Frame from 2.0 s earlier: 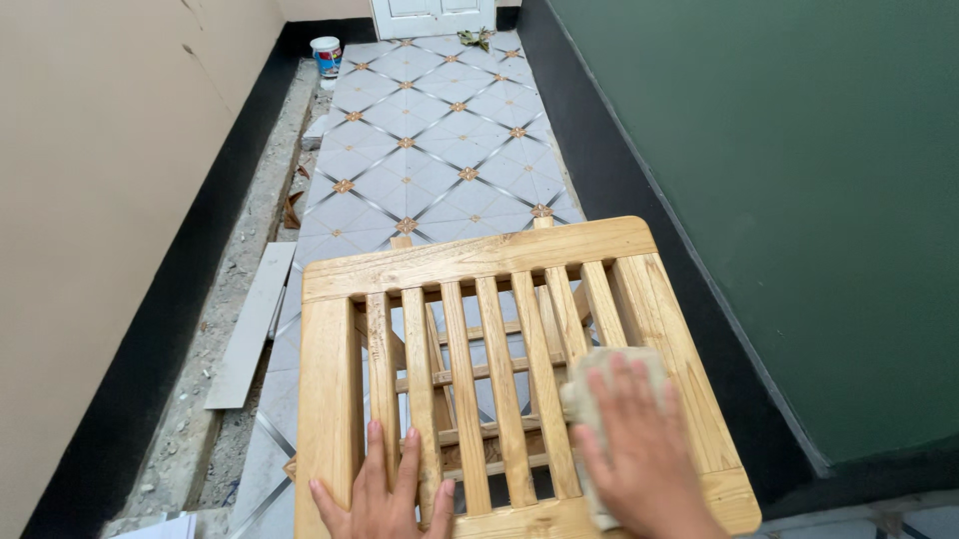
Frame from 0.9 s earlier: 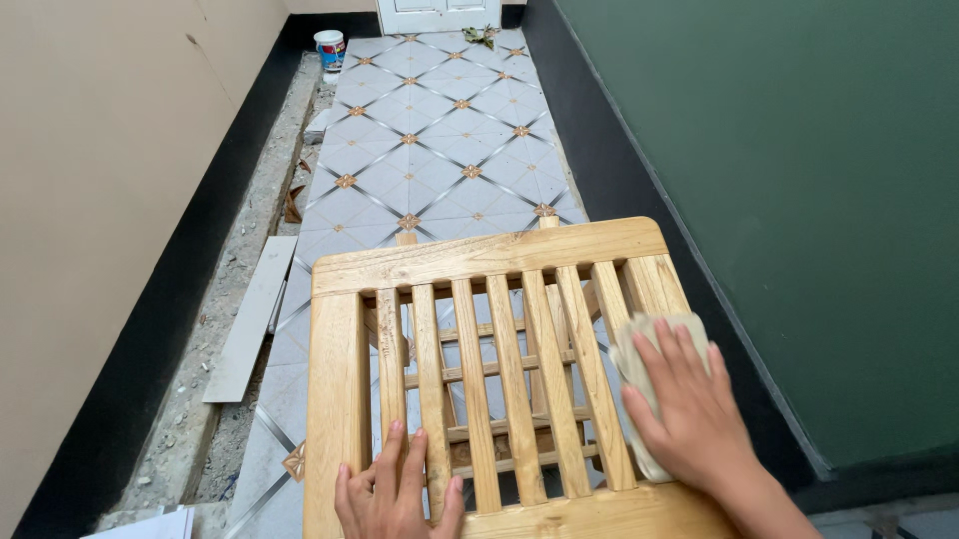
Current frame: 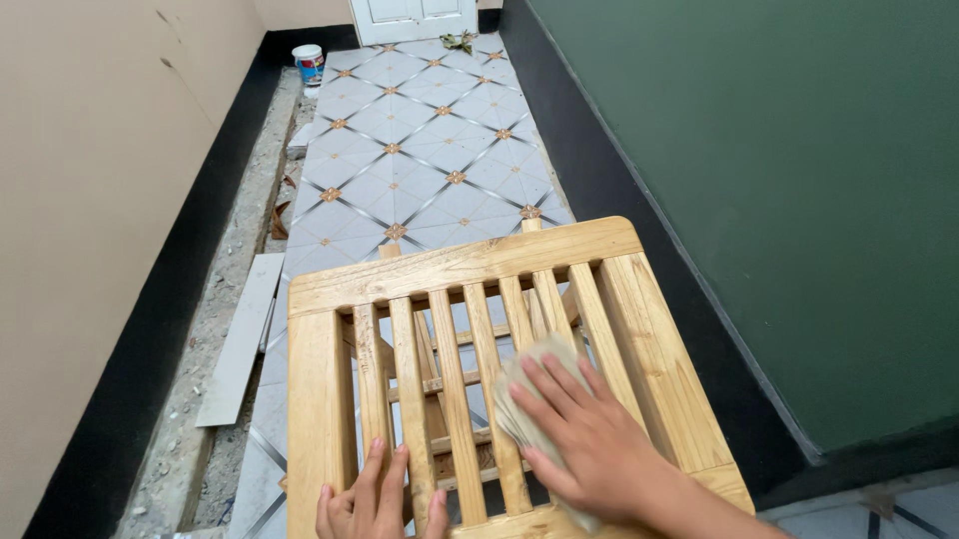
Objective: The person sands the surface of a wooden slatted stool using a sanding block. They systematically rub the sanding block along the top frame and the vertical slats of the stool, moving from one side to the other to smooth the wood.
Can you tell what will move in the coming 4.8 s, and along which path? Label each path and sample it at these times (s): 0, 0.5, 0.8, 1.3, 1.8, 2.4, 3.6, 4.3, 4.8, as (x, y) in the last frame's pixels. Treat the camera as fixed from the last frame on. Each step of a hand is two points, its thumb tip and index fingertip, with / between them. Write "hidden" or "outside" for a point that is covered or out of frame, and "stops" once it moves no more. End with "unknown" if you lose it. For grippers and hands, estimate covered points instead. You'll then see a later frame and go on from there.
folded beige sanding cloth: (548, 413) (546, 247) (534, 312) (636, 400) (573, 274) (636, 406) (465, 312) (452, 493) (426, 275)
left hand: (436, 494)/(397, 449) (434, 496)/(396, 451) (436, 495)/(398, 455) (438, 503)/(400, 447) (437, 500)/(405, 444) (437, 507)/(406, 448) (416, 504)/(402, 454) (388, 476)/(344, 450) (372, 498)/(340, 459)
right hand: (534, 438)/(523, 369) (520, 256)/(531, 213) (509, 339)/(510, 282) (611, 420)/(611, 355) (547, 290)/(551, 238) (623, 432)/(615, 367) (438, 337)/(441, 281) outside/(415, 502) (390, 292)/(399, 240)

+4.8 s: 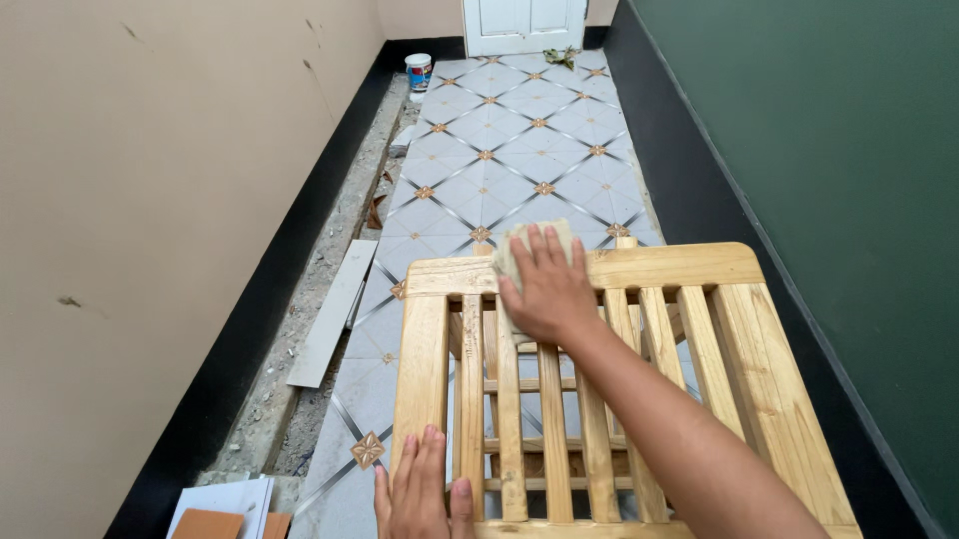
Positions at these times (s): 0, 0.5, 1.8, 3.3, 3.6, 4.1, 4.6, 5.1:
folded beige sanding cloth: (535, 273) (460, 508) (437, 299) (579, 464) (643, 276) (662, 489) (693, 337) (768, 413)
left hand: (456, 476)/(429, 433) (357, 469)/(361, 434) (365, 512)/(371, 487) (501, 476)/(470, 423) (499, 482)/(467, 425) (508, 484)/(482, 429) (498, 482)/(476, 436) (506, 482)/(486, 440)
right hand: (501, 283)/(512, 236) outside/(423, 509) (404, 333)/(402, 282) (576, 517)/(549, 447) (605, 294)/(613, 245) (647, 533)/(631, 468) (662, 351)/(670, 295) (741, 429)/(747, 367)

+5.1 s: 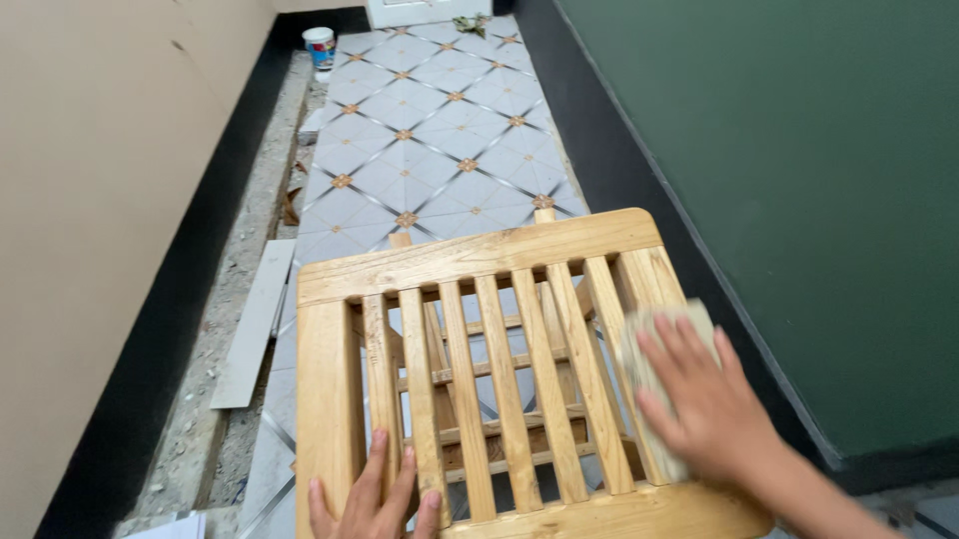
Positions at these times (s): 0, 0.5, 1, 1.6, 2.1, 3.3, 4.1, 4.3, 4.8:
folded beige sanding cloth: (670, 374) (614, 316) (615, 362) (629, 488) (555, 279) (543, 493) (455, 495) (466, 449) (390, 426)
left hand: (430, 490)/(405, 451) (427, 490)/(401, 450) (436, 497)/(401, 451) (437, 500)/(403, 451) (436, 496)/(402, 449) (432, 495)/(403, 447) (387, 495)/(376, 457) (396, 498)/(379, 456) (367, 514)/(337, 467)
right hand: (647, 395)/(648, 331) (582, 335)/(583, 275) (596, 383)/(590, 320) (606, 535)/(593, 469) (522, 300)/(531, 239) outside/(511, 488) outside/(425, 484) (452, 502)/(432, 433) (376, 459)/(365, 389)

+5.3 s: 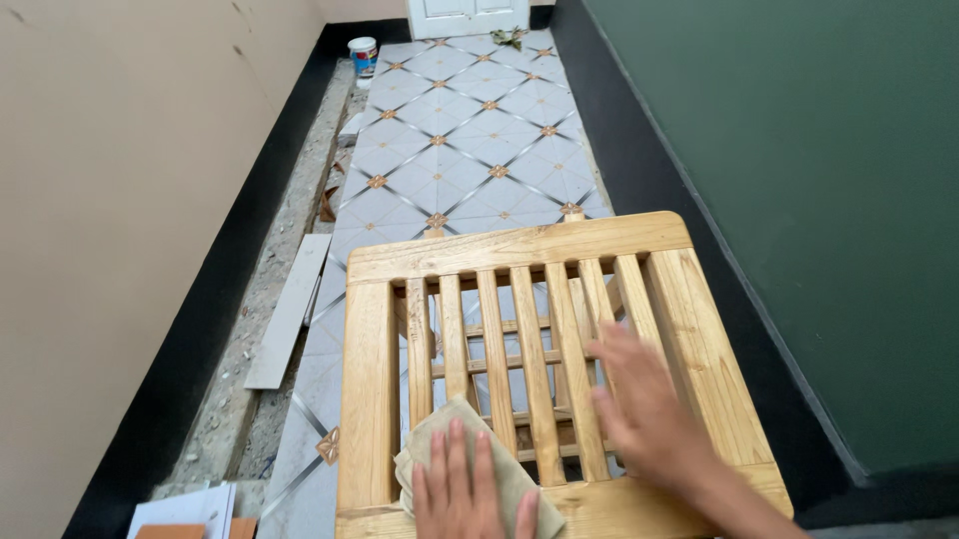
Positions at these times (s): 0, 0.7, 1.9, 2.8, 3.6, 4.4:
folded beige sanding cloth: (468, 472) (489, 427) (458, 319) (455, 397) (461, 293) (445, 311)
left hand: (522, 487)/(470, 435) (546, 456)/(539, 386) (507, 326)/(486, 269) (501, 398)/(485, 334) (513, 285)/(484, 238) (492, 303)/(468, 254)
right hand: (596, 398)/(587, 352) (674, 402)/(682, 347) (671, 404)/(680, 352) stops

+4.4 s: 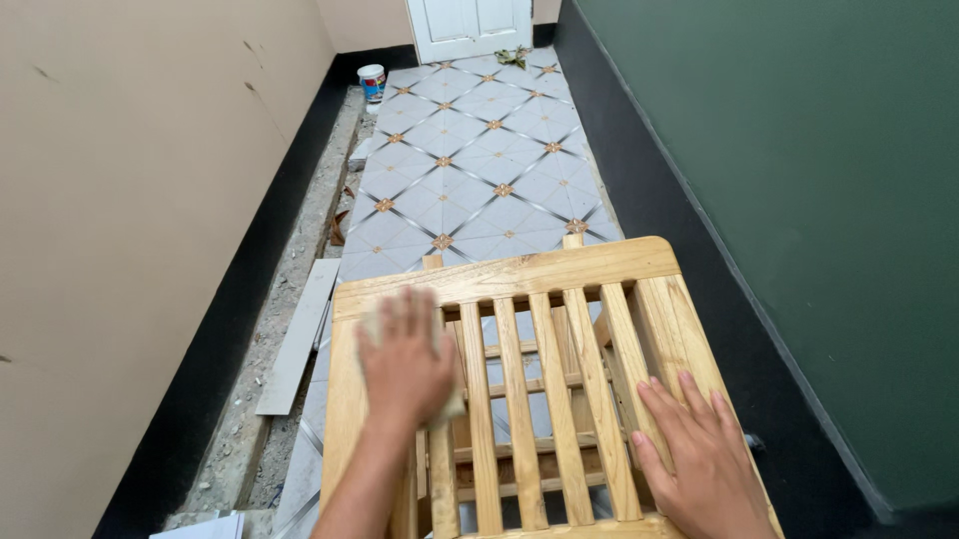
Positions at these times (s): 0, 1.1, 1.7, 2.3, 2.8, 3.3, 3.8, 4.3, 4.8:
folded beige sanding cloth: (409, 352) (388, 483) (470, 498) (468, 483) (489, 477) (463, 474) (439, 482) (395, 497) (384, 495)
left hand: (454, 341)/(431, 293) (444, 486)/(407, 435) (514, 515)/(490, 457) (525, 496)/(494, 438) (534, 489)/(507, 432) (512, 481)/(475, 423) (497, 472)/(450, 422) (452, 483)/(401, 439) (451, 489)/(407, 436)
right hand: (642, 437)/(648, 387) (643, 438)/(648, 387) (637, 452)/(645, 383) (641, 448)/(647, 383) (640, 452)/(648, 388) (635, 457)/(643, 395) (639, 452)/(643, 394) (643, 449)/(646, 394) (651, 439)/(658, 387)

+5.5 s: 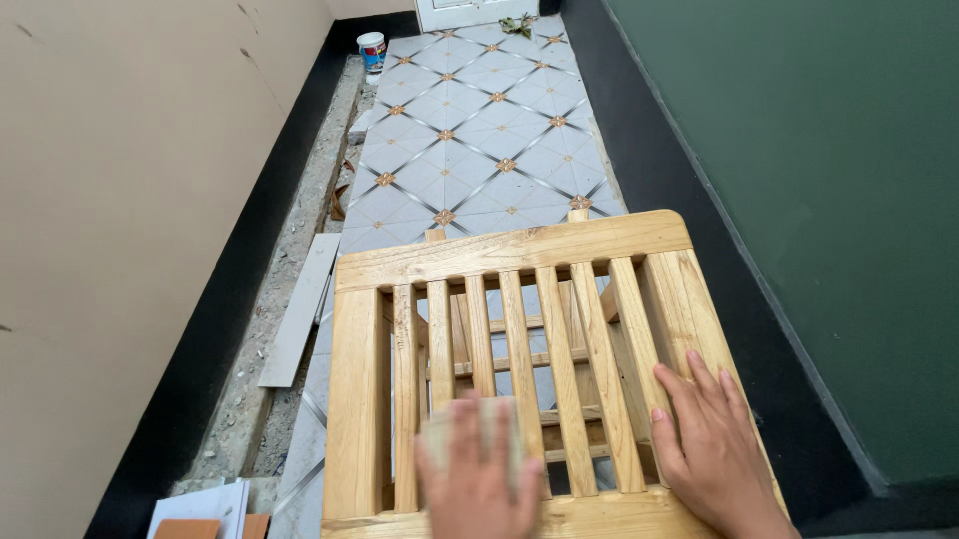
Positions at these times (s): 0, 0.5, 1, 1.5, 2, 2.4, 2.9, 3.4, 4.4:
folded beige sanding cloth: (475, 452) (546, 452) (611, 434) (666, 443) (668, 446) (650, 470) (646, 468) (647, 468) (696, 451)
left hand: (532, 463)/(497, 404) (610, 496)/(606, 471) (563, 525)/(568, 505) (462, 458)/(424, 401) (465, 461)/(409, 401) (463, 461)/(417, 411) (462, 458)/(411, 411) (460, 452)/(427, 401) (471, 464)/(442, 400)
right hand: (660, 412)/(662, 370) (685, 414)/(670, 386) (583, 474)/(584, 416) (609, 471)/(596, 401) (616, 474)/(600, 410) (602, 501)/(585, 442) (602, 494)/(583, 440) (600, 505)/(581, 445) (640, 478)/(628, 417)

